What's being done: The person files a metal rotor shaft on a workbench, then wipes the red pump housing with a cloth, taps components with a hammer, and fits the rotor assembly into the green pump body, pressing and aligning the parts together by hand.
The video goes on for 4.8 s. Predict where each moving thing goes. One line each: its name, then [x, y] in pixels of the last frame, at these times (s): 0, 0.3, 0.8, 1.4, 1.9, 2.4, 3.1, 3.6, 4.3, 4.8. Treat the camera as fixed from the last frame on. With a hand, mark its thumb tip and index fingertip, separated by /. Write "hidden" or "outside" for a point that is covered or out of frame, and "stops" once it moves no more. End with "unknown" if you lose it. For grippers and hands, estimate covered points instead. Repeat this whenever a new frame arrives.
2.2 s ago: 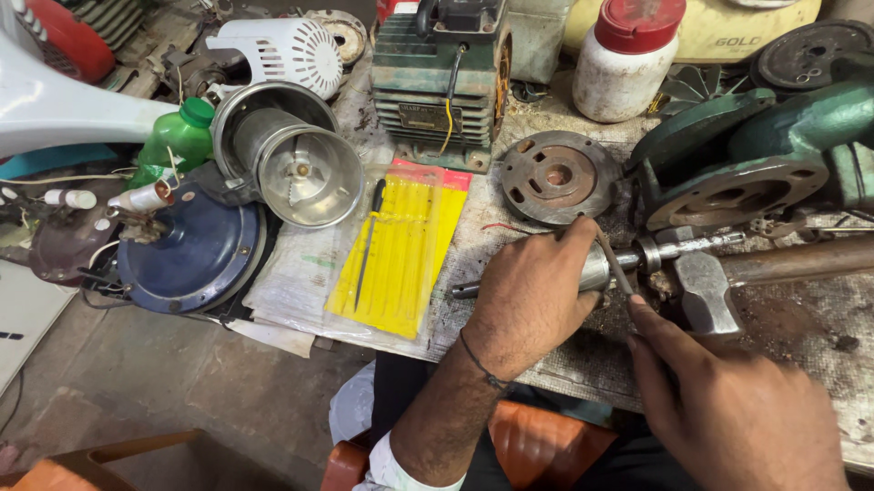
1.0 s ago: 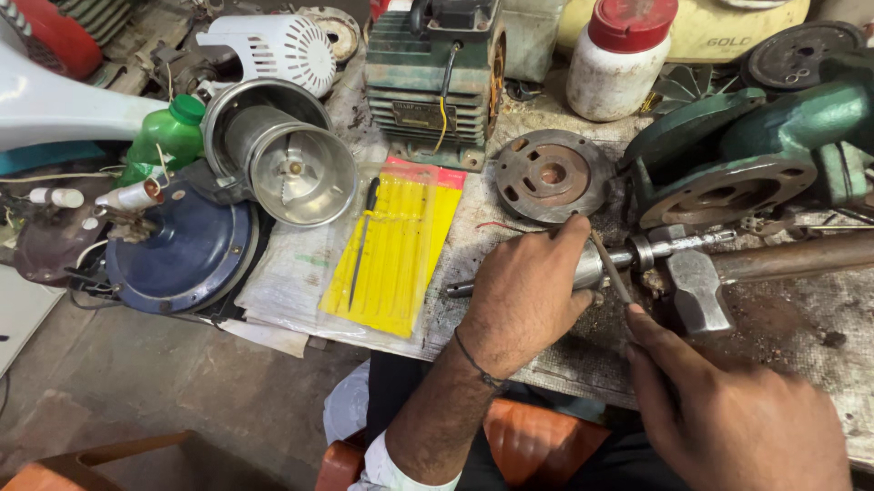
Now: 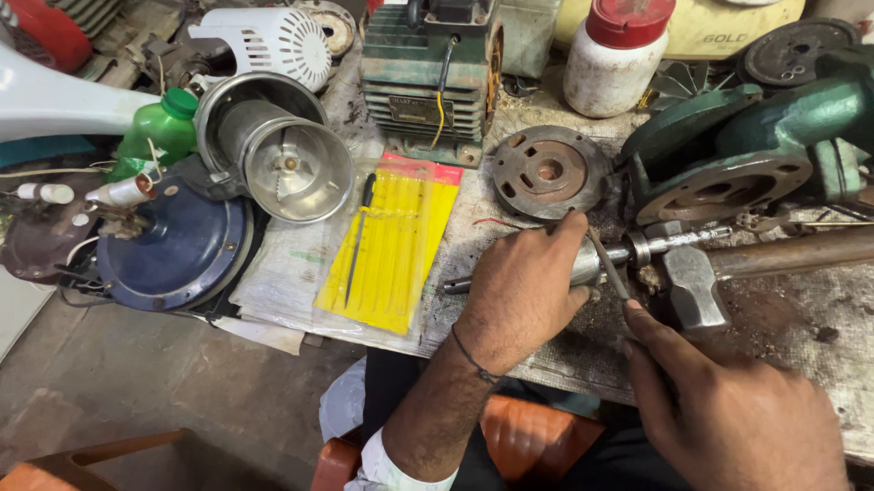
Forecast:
left hand: [585, 296]/[575, 217] [583, 294]/[575, 218] [581, 294]/[575, 216] [581, 292]/[578, 218] [579, 291]/[578, 216] [581, 295]/[577, 218] [580, 292]/[577, 217] [581, 291]/[577, 218] [587, 297]/[567, 223] [579, 297]/[565, 233]
right hand: [642, 365]/[641, 313] [638, 359]/[639, 310] [629, 348]/[630, 299] [632, 346]/[632, 300] [628, 347]/[629, 299] [632, 354]/[635, 305] [629, 347]/[631, 299] [628, 345]/[629, 299] [806, 328]/[814, 281] outside

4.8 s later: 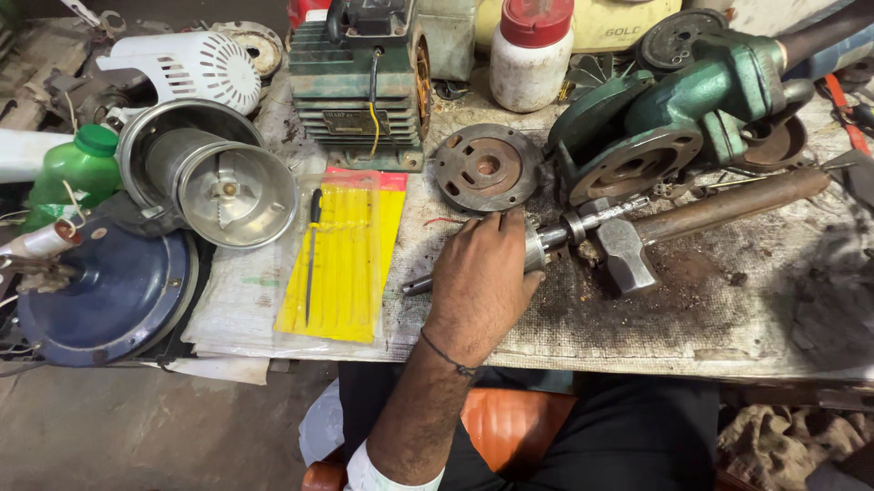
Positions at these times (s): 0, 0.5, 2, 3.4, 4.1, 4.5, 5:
metal rotor with shaft: [530, 250] [530, 244] [436, 245] stops
hammer with brown handle: [690, 218] [687, 219] [743, 253] stops
green pump body with red housing and pipes: [655, 120] [655, 120] [655, 120] [655, 120] [655, 124] [667, 189] [758, 243]
left hand: [536, 279]/[515, 221] [534, 279]/[514, 218] [449, 272]/[473, 221] [564, 277]/[555, 210] [592, 268]/[519, 157] [608, 283]/[526, 161] [647, 324]/[555, 165]
right hand: [799, 226]/[824, 196] [602, 305]/[650, 226] [705, 180]/[725, 173] [731, 180]/[746, 160] [781, 1]/[768, 7] [861, 76]/[815, 79] outside

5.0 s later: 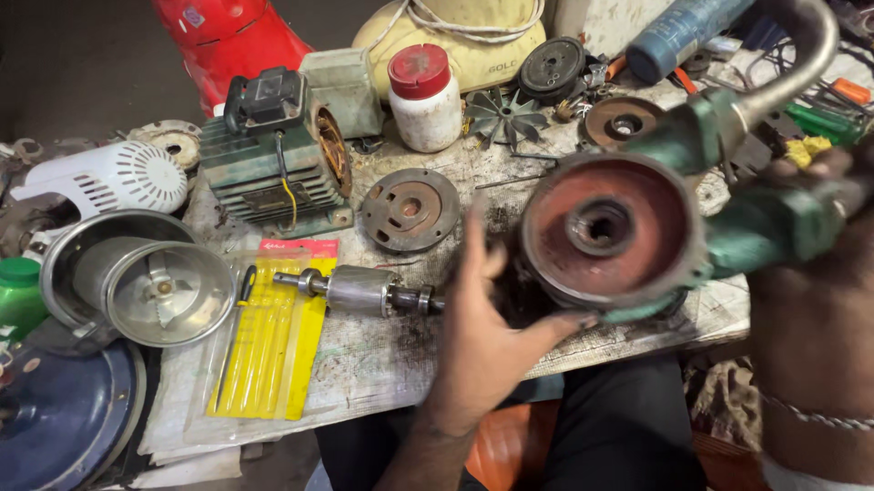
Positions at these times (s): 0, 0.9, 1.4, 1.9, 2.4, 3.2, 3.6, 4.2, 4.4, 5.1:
green pump body with red housing and pipes: [642, 225] [643, 247] [642, 249] [578, 224] [516, 211] [521, 205] [530, 206] [521, 200] [518, 194] [514, 211]
left hand: [588, 317]/[470, 193] [611, 319]/[519, 213] [555, 276]/[567, 229] [437, 262]/[515, 242] [414, 244]/[477, 229] [388, 243]/[402, 221] [484, 263]/[453, 227] [407, 257]/[383, 229] [396, 253]/[368, 228] [443, 231]/[435, 230]
right hand: outside/[845, 177] [782, 160]/[758, 179] [741, 152]/[719, 150] [602, 55]/[598, 36] [500, 57]/[496, 53] [509, 59]/[508, 54] [527, 59]/[520, 60] [494, 51]/[491, 57] [477, 50]/[477, 60] [490, 64]/[486, 74]

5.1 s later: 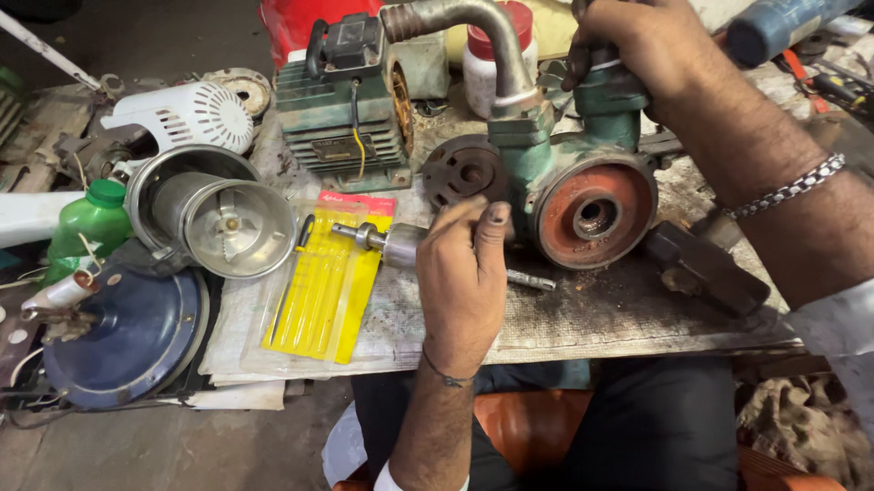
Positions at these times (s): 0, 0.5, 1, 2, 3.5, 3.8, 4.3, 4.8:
green pump body with red housing and pipes: [578, 188] [574, 196] [549, 193] [566, 191] [601, 193] [592, 197] stops
stained beige cloth: [799, 431] [799, 431] [799, 431] outside [775, 311] [741, 315] [746, 318] [756, 317]
left hand: [502, 200]/[491, 199] [543, 124]/[520, 110] [494, 138]/[473, 115] [535, 124]/[504, 98] [587, 140]/[547, 120] [571, 141]/[533, 121] [569, 138]/[533, 116] [565, 138]/[528, 124]
right hand: [574, 28]/[568, 39] [584, 16]/[567, 5] outside [842, 352]/[847, 316] [606, 288]/[646, 211] [564, 336]/[579, 263] [631, 296]/[623, 223] [585, 336]/[571, 258]

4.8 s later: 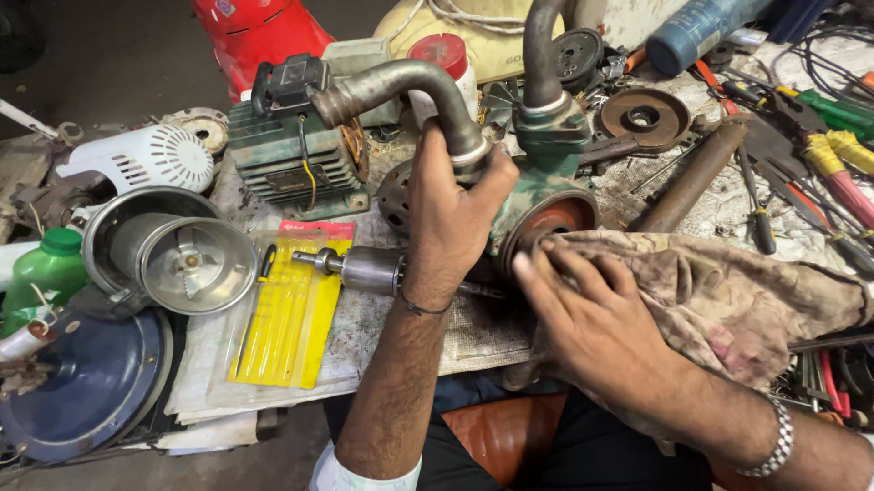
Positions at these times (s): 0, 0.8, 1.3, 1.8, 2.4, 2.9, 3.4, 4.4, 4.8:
stained beige cloth: [696, 303] [696, 305] [700, 311] [705, 322] [714, 330] [702, 331] [687, 336] [682, 354] [690, 348]
left hand: [505, 153]/[471, 143] [516, 156]/[478, 138] [510, 155]/[474, 132] [508, 155]/[472, 133] [511, 159]/[476, 139] [523, 165]/[483, 137] [521, 162]/[484, 141] [515, 152]/[478, 135] [521, 154]/[481, 136]
right hand: [551, 339]/[527, 264] [561, 304]/[537, 248] [586, 310]/[569, 233] [608, 278]/[598, 226] [581, 307]/[573, 268] [576, 334]/[570, 282] [546, 312]/[543, 282] [600, 293]/[591, 236] [555, 311]/[549, 276]

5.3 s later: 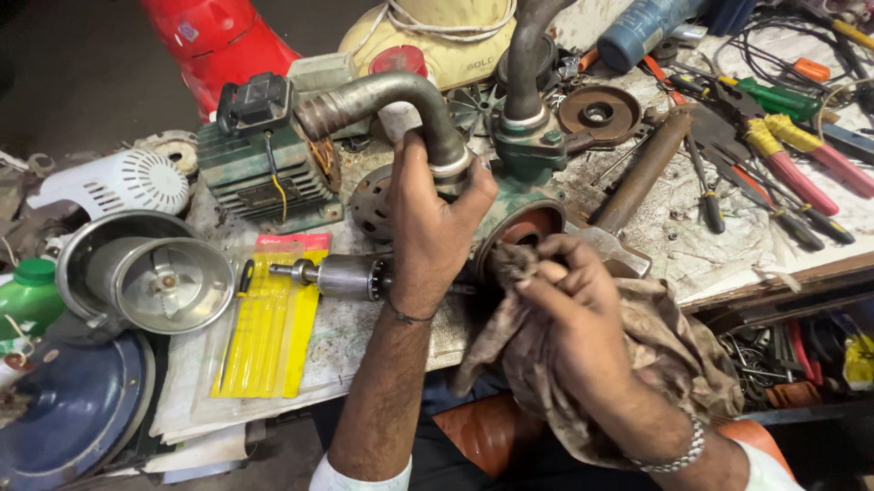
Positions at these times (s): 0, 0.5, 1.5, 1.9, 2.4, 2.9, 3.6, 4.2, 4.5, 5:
stained beige cloth: [635, 348] [631, 348] [640, 359] [631, 355] [620, 363] [644, 327] [637, 335] [779, 383] [789, 392] hidden
left hand: [483, 164]/[447, 137] [483, 160]/[446, 140] [481, 161]/[445, 137] [481, 164]/[444, 134] [473, 162]/[442, 136] [474, 158]/[442, 136] [478, 163]/[443, 139] [481, 162]/[448, 143] [475, 160]/[445, 138] [460, 152]/[436, 132]
right hand: [523, 280]/[531, 245] [521, 283]/[520, 230] [534, 292]/[545, 258] [516, 288]/[532, 261] [625, 282]/[630, 245] [565, 284]/[555, 253] [513, 294]/[514, 273] [733, 329]/[755, 305] [774, 329]/[813, 308] [745, 331]/[778, 309]

